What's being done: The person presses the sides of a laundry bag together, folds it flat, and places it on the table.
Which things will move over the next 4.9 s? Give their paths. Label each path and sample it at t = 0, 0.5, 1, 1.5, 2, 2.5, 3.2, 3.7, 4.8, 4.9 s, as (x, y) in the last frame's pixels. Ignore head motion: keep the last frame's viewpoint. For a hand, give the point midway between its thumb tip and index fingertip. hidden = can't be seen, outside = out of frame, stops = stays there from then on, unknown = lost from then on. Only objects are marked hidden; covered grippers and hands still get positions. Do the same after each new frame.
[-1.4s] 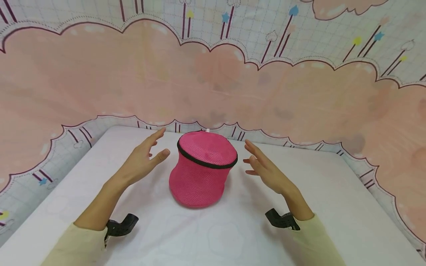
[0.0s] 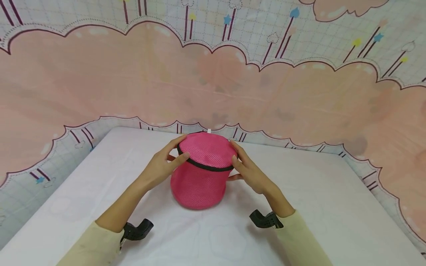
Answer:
left hand: (183, 146) (185, 149) (185, 149) (188, 152) (189, 155) (191, 157) (192, 158) (191, 159) (192, 165) (192, 165)
right hand: (224, 149) (221, 152) (219, 152) (218, 156) (218, 157) (217, 158) (217, 159) (215, 161) (213, 165) (213, 165)

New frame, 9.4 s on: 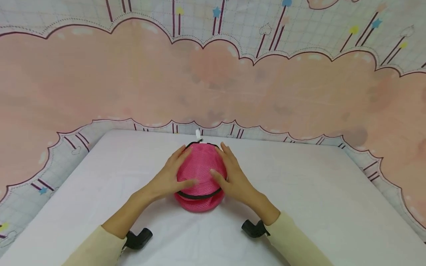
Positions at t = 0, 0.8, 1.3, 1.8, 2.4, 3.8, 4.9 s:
pink mesh laundry bag: (200, 177) (199, 180) (199, 183) stops
left hand: (190, 164) (189, 173) (190, 180) (191, 183) (189, 184) (190, 183) (199, 181)
right hand: (208, 160) (205, 162) (203, 169) unknown

